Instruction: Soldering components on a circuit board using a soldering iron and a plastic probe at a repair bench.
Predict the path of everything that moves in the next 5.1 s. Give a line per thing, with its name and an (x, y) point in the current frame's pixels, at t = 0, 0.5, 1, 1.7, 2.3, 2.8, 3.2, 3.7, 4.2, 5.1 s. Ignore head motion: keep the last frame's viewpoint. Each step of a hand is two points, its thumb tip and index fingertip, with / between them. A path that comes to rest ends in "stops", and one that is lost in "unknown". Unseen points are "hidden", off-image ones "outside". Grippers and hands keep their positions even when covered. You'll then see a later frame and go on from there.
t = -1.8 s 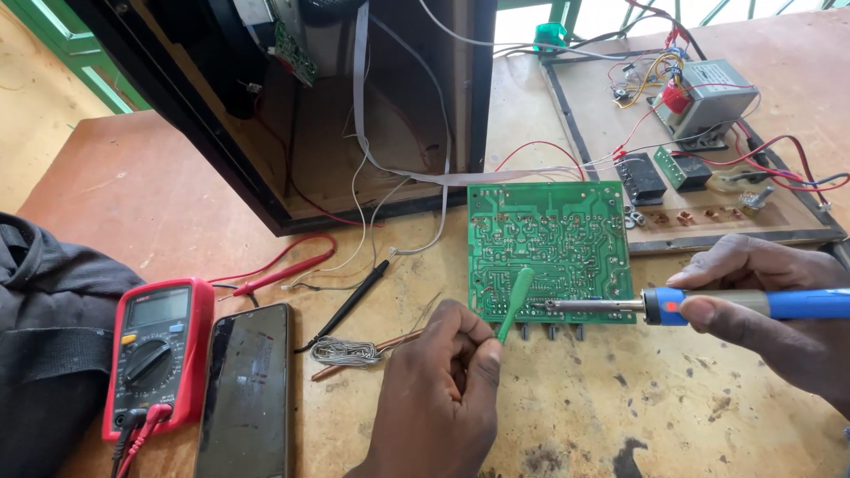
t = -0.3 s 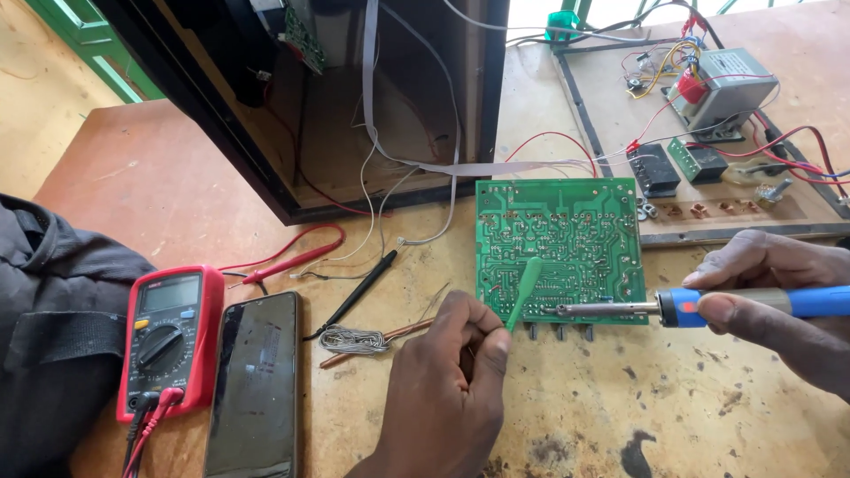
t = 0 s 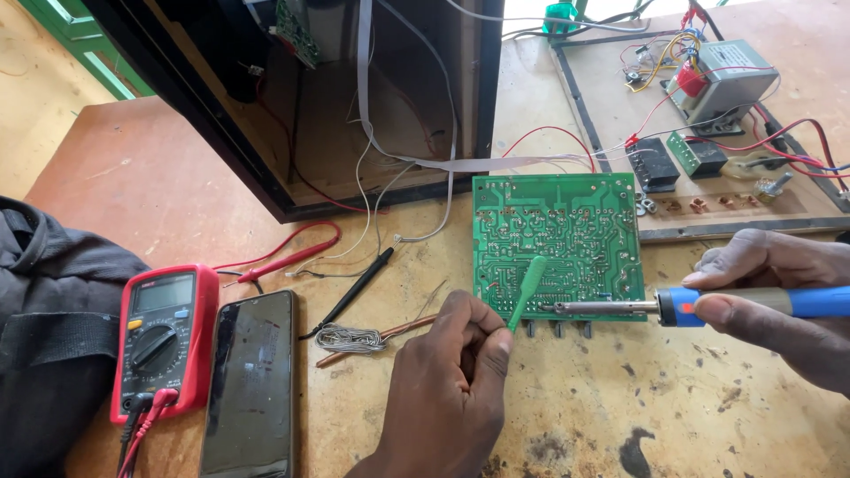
blue and grey soldering iron: (711, 305) (745, 292) (728, 282) (708, 301) (712, 295) (742, 268) (710, 301) (709, 308) (712, 305) (732, 309)
green plastic brush-like probe: (526, 292) (532, 373) (527, 379) (518, 279) (530, 284) (526, 338) (508, 308) (534, 303) (527, 300) (523, 360)
left hand: (502, 333)/(496, 350) (497, 409)/(493, 414) (493, 420)/(488, 430) (495, 323)/(494, 335) (508, 325)/(503, 340) (498, 377)/(493, 396) (485, 354)/(474, 369) (511, 344)/(504, 362) (504, 342)/(497, 358) (491, 408)/(485, 412)
right hand: (701, 306)/(699, 293) (763, 280)/(751, 270) (747, 271)/(721, 259) (697, 296)/(687, 281) (701, 293)/(696, 274) (760, 252)/(741, 246) (706, 296)/(690, 281) (701, 303)/(691, 291) (708, 300)/(693, 290) (733, 306)/(727, 289)

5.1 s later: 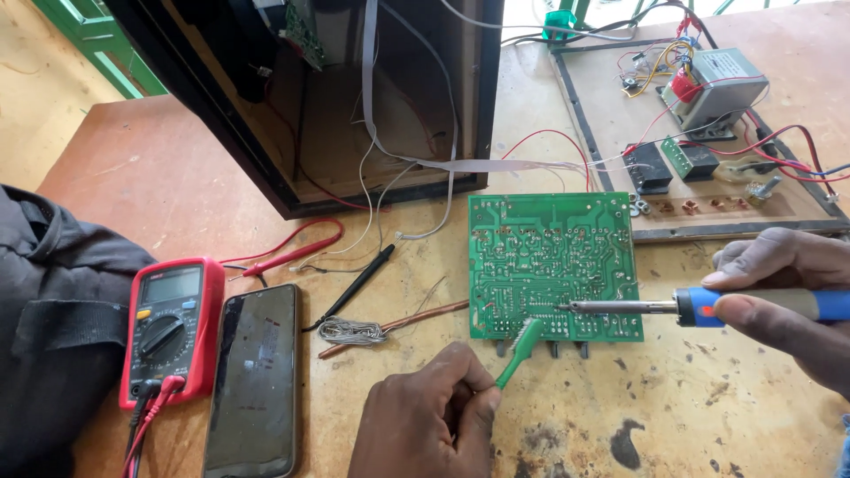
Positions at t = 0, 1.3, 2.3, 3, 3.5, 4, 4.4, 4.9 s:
blue and grey soldering iron: (720, 307) (704, 305) (700, 306) (712, 315) (708, 309) (696, 317) stops
green plastic brush-like probe: (518, 353) (525, 277) (523, 275) (523, 334) (512, 362) (503, 313) (510, 303) (522, 294)
left hand: (487, 399)/(480, 403) (529, 314)/(500, 311) (531, 310)/(501, 313) (493, 366)/(487, 381) (477, 400)/(475, 403) (477, 350)/(472, 361) (485, 339)/(480, 349) (499, 328)/(491, 339)
right hand: (721, 304)/(715, 288) (695, 309)/(693, 284) (698, 311)/(694, 290) (713, 320)/(710, 295) (708, 313)/(708, 286) (694, 325)/(692, 298) (695, 331)/(693, 304) (690, 335)/(682, 313)

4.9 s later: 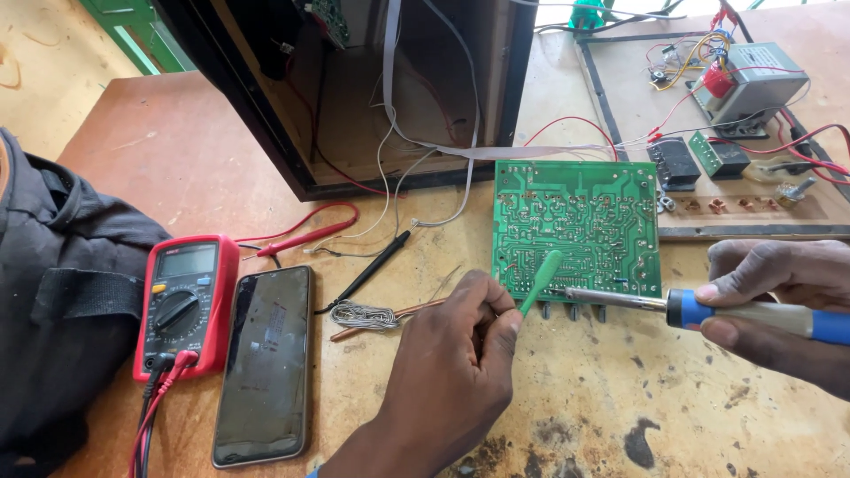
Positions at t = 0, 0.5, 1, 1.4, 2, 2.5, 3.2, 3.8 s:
green plastic brush-like probe: (539, 283) (538, 318) (515, 328) (527, 260) (533, 259) (532, 265) (520, 316) (503, 253)
left hand: (514, 316)/(505, 327) (502, 352)/(496, 357) (481, 363)/(473, 373) (501, 294)/(497, 304) (505, 293)/(502, 307) (503, 297)/(499, 312) (486, 350)/(479, 351) (476, 288)/(470, 299)
right hand: (711, 332)/(704, 309) (730, 325)/(728, 298) (722, 312)/(718, 285) (700, 323)/(692, 291) (692, 316)/(683, 294) (696, 326)/(688, 302) (720, 318)/(722, 310) (701, 317)/(693, 290)

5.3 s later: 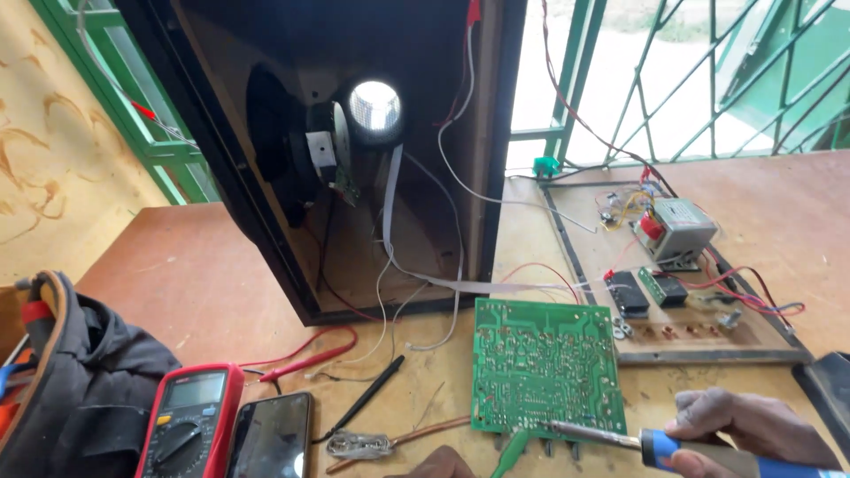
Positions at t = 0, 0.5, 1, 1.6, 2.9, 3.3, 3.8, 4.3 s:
green plastic brush-like probe: hidden (501, 448) (495, 404) (505, 406) outside (495, 442) (503, 411) (511, 411)
right hand: (672, 447)/(673, 446) (678, 448)/(677, 439) (664, 460)/(659, 433) (665, 470)/(661, 445) (686, 457)/(682, 435) (668, 458)/(661, 432) (678, 445)/(672, 432) (676, 465)/(670, 443)

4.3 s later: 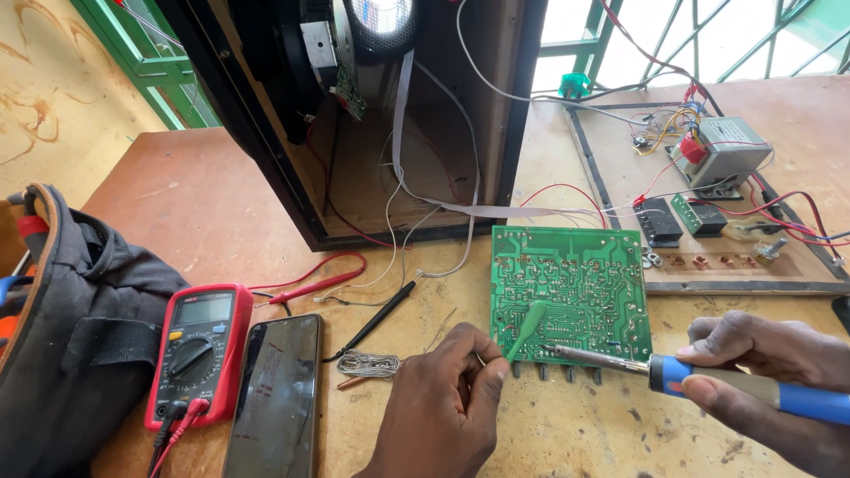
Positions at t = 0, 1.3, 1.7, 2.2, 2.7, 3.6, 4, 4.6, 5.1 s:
blue and grey soldering iron: (701, 382) (719, 383) (703, 371) (698, 381) (699, 356) (702, 355) (697, 359) (698, 367) (728, 367)
green plastic brush-like probe: (525, 332) (497, 399) (500, 362) (513, 356) (517, 344) (520, 346) (520, 346) (534, 333) (521, 385)
left hand: (497, 365)/(492, 378) (472, 428)/(458, 443) (477, 396)/(468, 412) (489, 392)/(482, 407) (494, 379)/(489, 388) (492, 381)/(490, 380) (492, 382)/(491, 379) (507, 367)/(502, 374) (487, 414)/(482, 415)
right hand: (694, 389)/(688, 368) (714, 385)/(717, 367) (699, 388)/(707, 355) (697, 402)/(693, 377) (694, 354)/(696, 347) (702, 353)/(700, 344) (698, 363)/(699, 347) (694, 375)/(699, 365) (721, 372)/(726, 361)

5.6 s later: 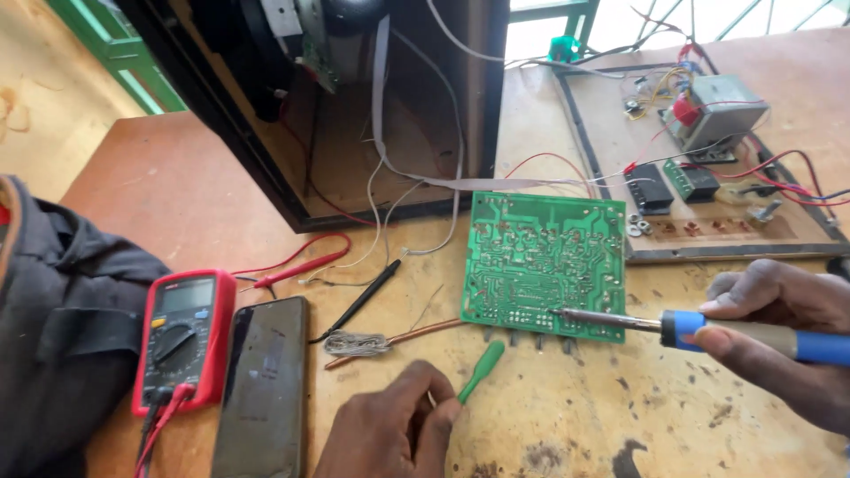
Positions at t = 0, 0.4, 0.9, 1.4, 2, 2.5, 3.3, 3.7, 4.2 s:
blue and grey soldering iron: (711, 333) (687, 348) (681, 343) (682, 337) (679, 338) (710, 334) (685, 339) (673, 341) (669, 336)
green plastic brush-like probe: (481, 372) (495, 312) (500, 313) (502, 313) (509, 308) (503, 357) (484, 332) (485, 328) (486, 324)
left hand: (451, 405)/(446, 411) (470, 346)/(466, 356) (475, 348)/(473, 353) (476, 350)/(474, 353) (483, 344)/(477, 353) (471, 390)/(468, 392) (456, 370)/(450, 384) (459, 364)/(452, 375) (460, 359)/(456, 369)
right hand: (705, 339)/(717, 335) (680, 358)/(685, 325) (678, 355)/(678, 329) (683, 347)/(683, 322) (676, 348)/(686, 337) (711, 341)/(718, 324) (686, 348)/(685, 317) (675, 354)/(675, 325) (666, 351)/(672, 336)

